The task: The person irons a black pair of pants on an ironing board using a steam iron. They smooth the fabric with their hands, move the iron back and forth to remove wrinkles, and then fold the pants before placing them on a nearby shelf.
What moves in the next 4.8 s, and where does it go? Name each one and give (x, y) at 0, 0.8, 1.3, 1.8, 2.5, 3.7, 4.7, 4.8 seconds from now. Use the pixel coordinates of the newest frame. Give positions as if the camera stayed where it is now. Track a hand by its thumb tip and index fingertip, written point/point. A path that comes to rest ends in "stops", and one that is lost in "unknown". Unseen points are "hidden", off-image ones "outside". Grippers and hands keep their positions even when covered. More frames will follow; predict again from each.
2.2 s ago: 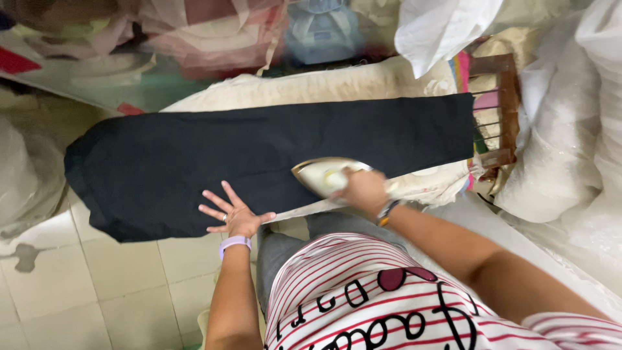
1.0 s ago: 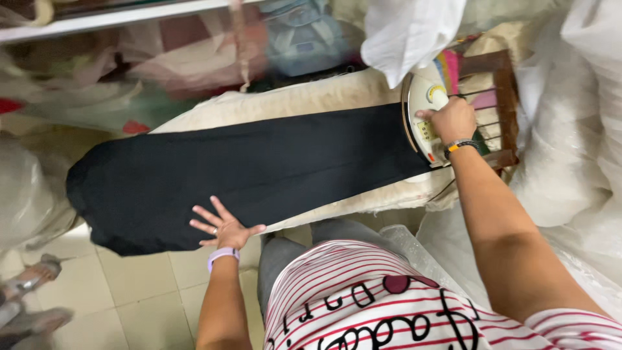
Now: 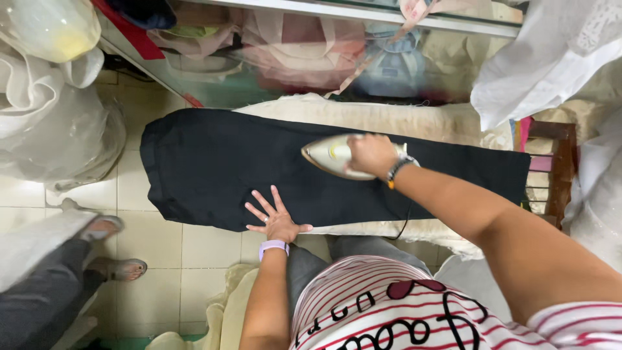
cream steam iron: (346, 157) (362, 157) (361, 155) (350, 150) (335, 207) (324, 165) (319, 140) (335, 161)
left hand: (312, 235)/(272, 193) (312, 237)/(273, 194) (313, 236)/(272, 193) (312, 236)/(273, 192) (295, 242)/(266, 193) (304, 227)/(256, 195) stops
right hand: (343, 172)/(355, 154) (359, 170)/(373, 156) (359, 169)/(374, 153) (351, 161)/(361, 146) (336, 229)/(342, 211) (328, 179)/(335, 163) (320, 148)/(333, 136) (334, 173)/(349, 156)

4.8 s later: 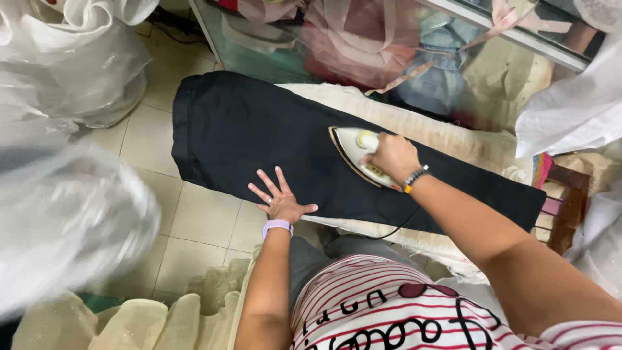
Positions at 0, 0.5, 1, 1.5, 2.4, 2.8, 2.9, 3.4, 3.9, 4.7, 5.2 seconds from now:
cream steam iron: (366, 156) (370, 156) (369, 171) (425, 204) (556, 221) (566, 220) (565, 221) (574, 227) (574, 227) (574, 227) (560, 222)
black pants: (319, 160) (319, 160) (319, 160) (319, 160) (319, 160) (319, 160) (319, 160) (327, 160) (291, 151) (378, 169) (362, 161)
left hand: (317, 216)/(277, 174) (318, 216)/(278, 173) (316, 219)/(276, 172) (314, 222)/(275, 173) (312, 216)/(269, 169) (310, 217)/(289, 169) (320, 221)/(302, 175) (339, 210)/(309, 177) (341, 212)/(311, 178) (416, 242)/(407, 203) (291, 205)/(273, 193)
right hand: (364, 166)/(381, 153) (368, 168)/(385, 154) (368, 185)/(384, 173) (426, 218)/(448, 218) (545, 219)/(578, 236) (562, 216)/(586, 229) (570, 218)/(595, 229) (503, 221)/(494, 235) (391, 229)/(405, 205) (525, 220)/(543, 228) (555, 213)/(575, 227)

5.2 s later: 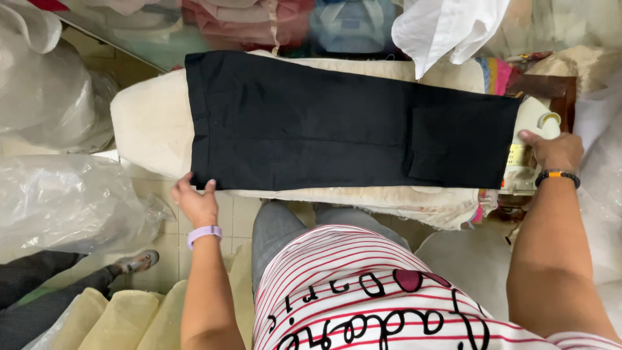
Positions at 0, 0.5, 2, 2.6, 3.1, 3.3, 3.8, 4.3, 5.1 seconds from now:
cream steam iron: (530, 146) (460, 155) (270, 120) (316, 118) (255, 171) (273, 175) (257, 183) (328, 163) (339, 99)
black pants: (335, 128) (345, 125) (359, 146) (346, 130) (355, 125) (354, 125) (357, 122) (352, 122) (351, 131)
left hand: (213, 186)/(191, 178) (220, 174)/(196, 165) (223, 175)/(201, 168) (221, 175)/(202, 169) (213, 166)/(209, 171) (214, 166)/(209, 170) (212, 164)/(210, 168) (214, 167)/(209, 169) (210, 168)/(208, 173)
right hand: (519, 137)/(550, 148) (453, 167)/(487, 163) (275, 140)/(278, 123) (314, 129)/(334, 115) (251, 196)/(261, 176) (269, 201)/(279, 183) (253, 210)/(257, 193) (324, 178)/(350, 164) (329, 99)/(355, 92)

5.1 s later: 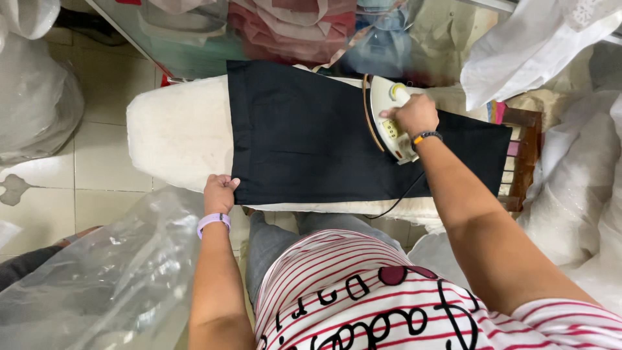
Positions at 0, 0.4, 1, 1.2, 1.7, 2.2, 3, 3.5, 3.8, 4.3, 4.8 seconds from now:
cream steam iron: (391, 118) (359, 138) (293, 101) (321, 124) (379, 165) (375, 133) (317, 129) (427, 136) (341, 181) (408, 191) (321, 184)
left hand: (240, 181)/(235, 185) (241, 181)/(236, 185) (241, 178)/(235, 183) (240, 180)/(236, 184) (237, 183)/(232, 186) (233, 180)/(229, 189) (236, 180)/(232, 188) (234, 180)/(229, 186) (233, 178)/(228, 184) (234, 177)/(229, 182) (223, 181)/(216, 185)
right hand: (384, 117)/(406, 112) (361, 151)/(378, 137) (288, 111)/(304, 96) (315, 137)/(335, 119) (379, 184)/(396, 174) (376, 144)/(390, 133) (310, 144)/(326, 130) (420, 131)/(444, 135) (332, 202)/(348, 187) (406, 205)/(422, 192) (312, 205)/(328, 188)

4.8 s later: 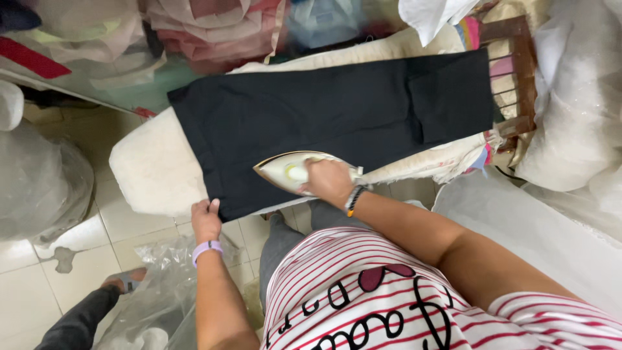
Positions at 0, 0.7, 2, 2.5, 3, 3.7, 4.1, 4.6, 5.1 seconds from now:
cream steam iron: (303, 174) (358, 149) (422, 145) (444, 104) (527, 159) (517, 183) (513, 144) (434, 111) (450, 117)
black pants: (326, 124) (280, 143) (289, 140) (289, 140) (289, 140) (304, 139) (291, 137) (285, 145) (285, 145)
left hand: (218, 200)/(214, 205) (213, 188)/(179, 177) (163, 179)/(101, 186) (273, 194)/(240, 171) (381, 156)/(378, 140) (465, 125)/(458, 127) (279, 154)/(276, 147) (287, 179)/(244, 174) (295, 181)/(248, 174)
right hand: (301, 196)/(312, 176) (358, 171)/(377, 155) (414, 157)/(445, 157) (436, 111)/(461, 107) (529, 157)/(537, 163) (515, 183)/(527, 192) (511, 151)/(527, 153) (428, 120)/(448, 114) (441, 123)/(465, 120)

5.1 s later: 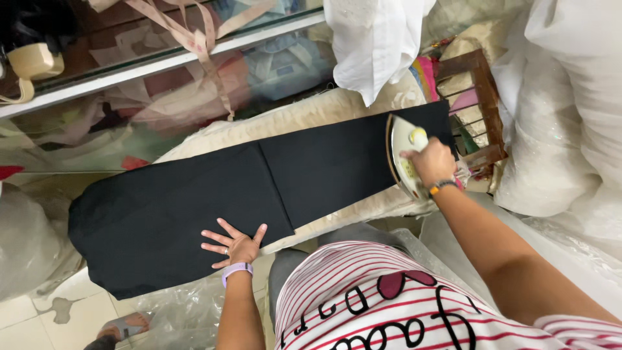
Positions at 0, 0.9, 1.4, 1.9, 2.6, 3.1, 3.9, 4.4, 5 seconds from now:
cream steam iron: (411, 156) (361, 178) (352, 163) (430, 139) (317, 174) (322, 165) (252, 209) (224, 184) (300, 154)
black pants: (253, 192) (253, 192) (253, 192) (253, 192) (253, 192) (251, 191) (235, 199) (231, 202) (225, 204)
left hand: (266, 229)/(219, 226) (264, 228)/(217, 225) (265, 229)/(218, 224) (264, 229)/(216, 226) (270, 231)/(222, 226) (275, 211)/(265, 211) (180, 265)/(150, 264) (182, 264)/(155, 262) (172, 268)/(120, 269)
right hand: (402, 162)/(427, 158) (361, 195)/(372, 174) (348, 174)/(366, 160) (427, 139)/(447, 135) (317, 185)/(328, 169) (324, 180)/(335, 158) (260, 222)/(265, 201) (229, 193)/(235, 174) (296, 162)/(318, 146)

